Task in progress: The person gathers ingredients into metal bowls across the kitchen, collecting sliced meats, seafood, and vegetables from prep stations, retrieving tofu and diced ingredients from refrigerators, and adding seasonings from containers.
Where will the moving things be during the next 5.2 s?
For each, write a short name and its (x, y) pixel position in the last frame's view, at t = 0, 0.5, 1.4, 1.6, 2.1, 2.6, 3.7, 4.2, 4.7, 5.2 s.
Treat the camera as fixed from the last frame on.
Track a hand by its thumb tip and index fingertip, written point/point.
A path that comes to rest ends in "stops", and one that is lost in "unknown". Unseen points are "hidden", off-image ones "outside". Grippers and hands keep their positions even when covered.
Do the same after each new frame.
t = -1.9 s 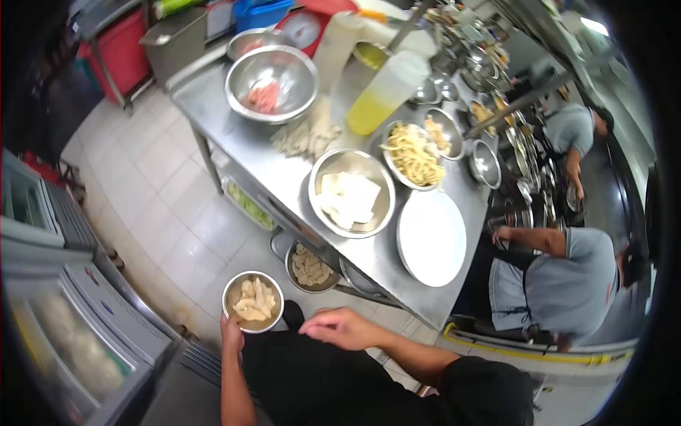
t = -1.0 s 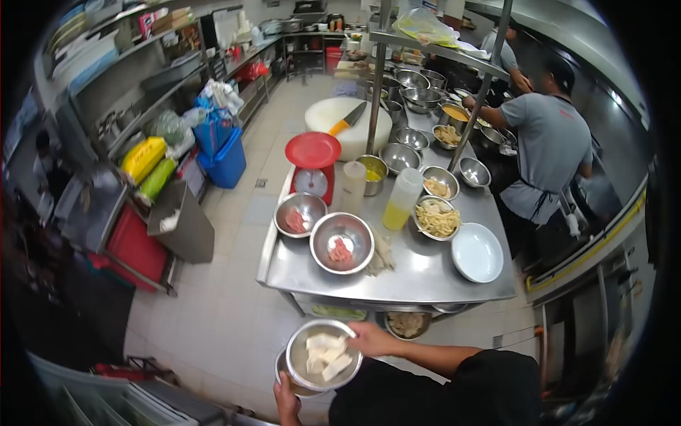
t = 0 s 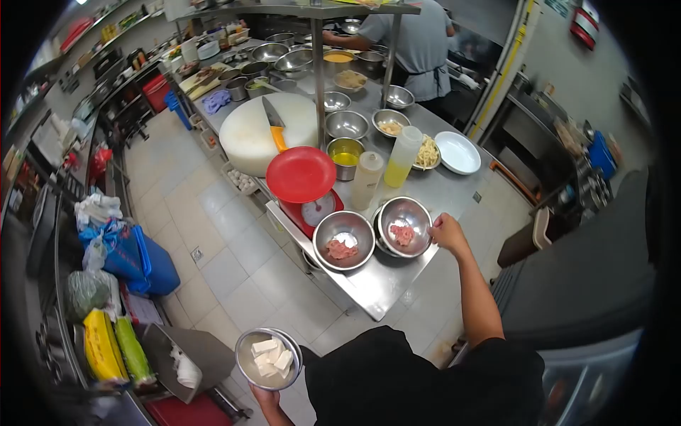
steel bowl of pale sliced meat: (273, 359) (226, 311) (209, 223) (185, 200) (164, 148) (162, 93) (229, 55) (226, 47) hidden hidden
steel bowl of tofu slices: (267, 358) (222, 310) (207, 223) (184, 200) (163, 146) (160, 92) (231, 54) (229, 47) stops
steel bowl of pink minced meat: (405, 226) (419, 220) (344, 243) (342, 258) (204, 167) (194, 110) (212, 103) (222, 109) (216, 108) (226, 110)
steel bowl of darker minced meat: (344, 240) (344, 240) (344, 240) (337, 256) (202, 169) (195, 114) (211, 102) (220, 110) stops
round metal mesh strainer: hidden hidden hidden hidden (229, 58) (229, 58) (229, 58) (230, 58) (232, 55) (253, 51)
left hand: (254, 369)/(257, 358) (203, 314)/(213, 308) (193, 222)/(204, 222) (174, 200)/(183, 201) (154, 153)/(160, 152) (152, 97)/(156, 98) (227, 60)/(228, 59) (225, 55)/(223, 59) (222, 57)/(224, 54) (247, 47)/(250, 51)
right hand: (427, 232)/(436, 231) (438, 229)/(442, 226) (356, 254)/(355, 254) (346, 276)/(345, 275) (211, 161)/(210, 165) (203, 103)/(202, 108) (203, 104)/(204, 108) (213, 112)/(215, 115) (207, 109)/(211, 113) (213, 116)/(214, 120)

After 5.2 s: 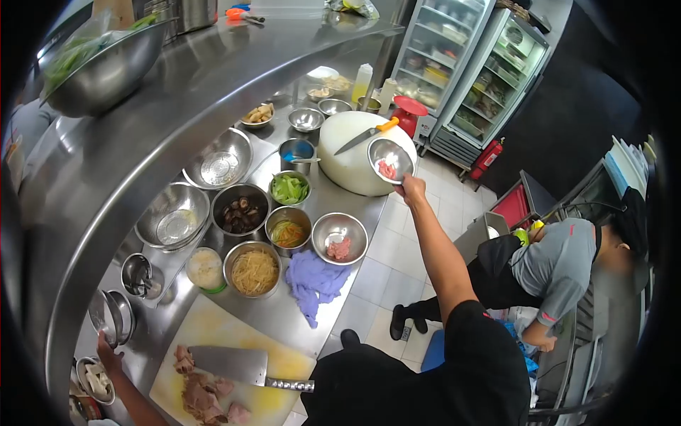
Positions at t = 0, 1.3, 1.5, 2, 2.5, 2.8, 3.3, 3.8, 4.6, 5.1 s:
round metal mesh strainer: (104, 318) outside outside (186, 376) (231, 272) (262, 236) (345, 224) (359, 258) (444, 143) (458, 110)
small empty steel bowl: (122, 316) (115, 324) (106, 316) (307, 93) (330, 106) stops
right hand: (403, 173)/(401, 178) (128, 337)/(127, 335) (118, 321)/(113, 317) (317, 95)/(317, 95) (344, 102)/(345, 104) (335, 97)/(336, 101) (287, 107)/(289, 108) (283, 96)/(281, 98) (439, 111)/(433, 116) (455, 110)/(457, 110)

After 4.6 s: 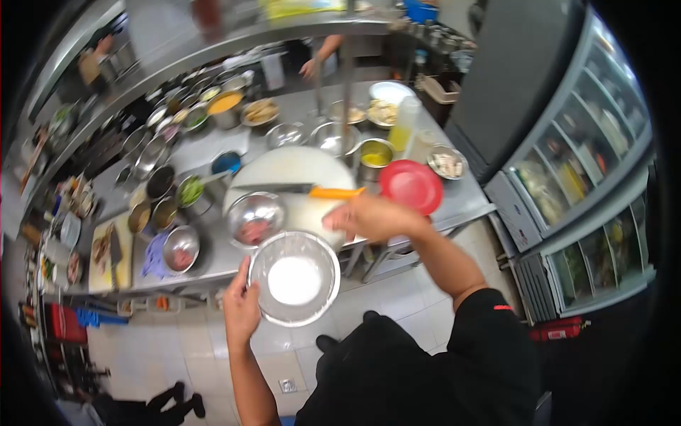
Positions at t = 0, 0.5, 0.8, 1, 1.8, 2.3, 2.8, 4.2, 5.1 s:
round metal mesh strainer: (293, 278) (523, 251) (538, 225) (523, 194) (460, 144) (443, 12) hidden hidden hidden
left hand: (256, 283)/(248, 260) (502, 241)/(497, 229) (506, 210)/(499, 202) (479, 195)/(468, 185) (468, 189)/(459, 192) (462, 208)/(454, 216) (464, 214)/(457, 229) (433, 354)/(417, 371) (273, 335)/(257, 335)
right hand: (332, 222)/(334, 224) (527, 250)/(529, 252) (545, 230)/(547, 234) (531, 202)/(533, 204) (466, 146)/(469, 148) (444, 22)/(440, 24) (479, 140)/(480, 142) (481, 256)/(474, 258) (281, 207)/(288, 218)

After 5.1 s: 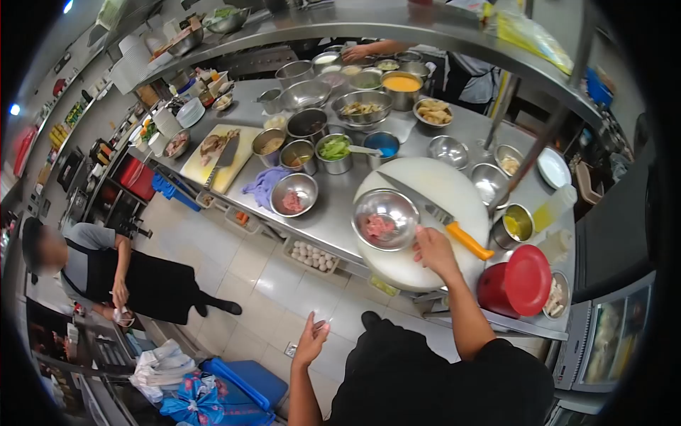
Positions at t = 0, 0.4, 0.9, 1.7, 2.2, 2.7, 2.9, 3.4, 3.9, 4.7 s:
steel bowl of pink minced meat: (385, 219) (364, 221) (278, 213) (469, 349) (556, 379) (605, 355) (620, 328) (620, 288) (603, 271) (594, 271)
left hand: (327, 326)/(313, 313) (307, 256)/(310, 244) (248, 210)/(257, 202) (469, 324)/(475, 325) (563, 366)/(564, 360) (607, 344)/(605, 340) (621, 320)/(618, 314) (623, 284)/(620, 275) (609, 261)/(604, 261) (599, 258)/(594, 257)
right hand: (418, 228)/(417, 241) (391, 218)/(389, 220) (334, 222)/(339, 225) (485, 413)/(486, 403) (505, 417)/(509, 409) (543, 396)/(540, 400) (576, 367)/(574, 371) (616, 291)/(618, 289) (621, 293)/(622, 287) (600, 311)/(601, 311)

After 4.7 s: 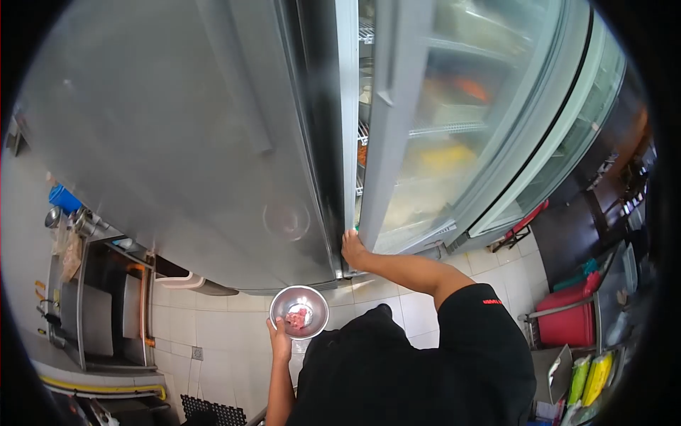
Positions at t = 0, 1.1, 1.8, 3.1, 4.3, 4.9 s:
steel bowl of pink minced meat: (299, 312) (322, 312) (317, 299) (401, 315) (416, 383) (385, 410)
glass refrigerator door: (458, 128) (595, 238) (595, 238) (595, 238) (642, 177) (584, 171)
handful of diced carrots: hidden hidden (325, 193) (391, 335) (410, 383) hidden
left hand: (276, 317)/(274, 314) (301, 306)/(302, 303) (289, 295)/(293, 290) (383, 304)/(377, 292) (421, 373)/(419, 362) (416, 391)/(420, 378)
right hand: (355, 250)/(352, 243) (355, 158)/(364, 150) (319, 171)/(321, 154) (398, 328)/(398, 325) (588, 350)/(573, 352) (387, 405)/(401, 410)

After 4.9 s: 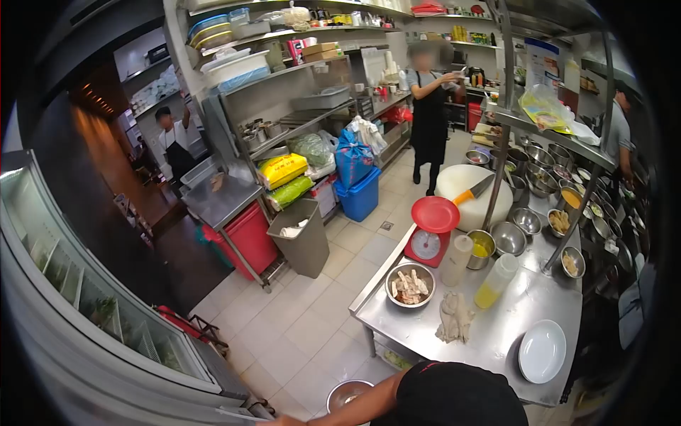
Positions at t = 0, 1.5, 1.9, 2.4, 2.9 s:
steel bowl of pink minced meat: (350, 397) hidden (292, 189) (258, 140) (256, 133)
handful of diced carrots: hidden hidden (289, 193) (258, 142) (257, 134)

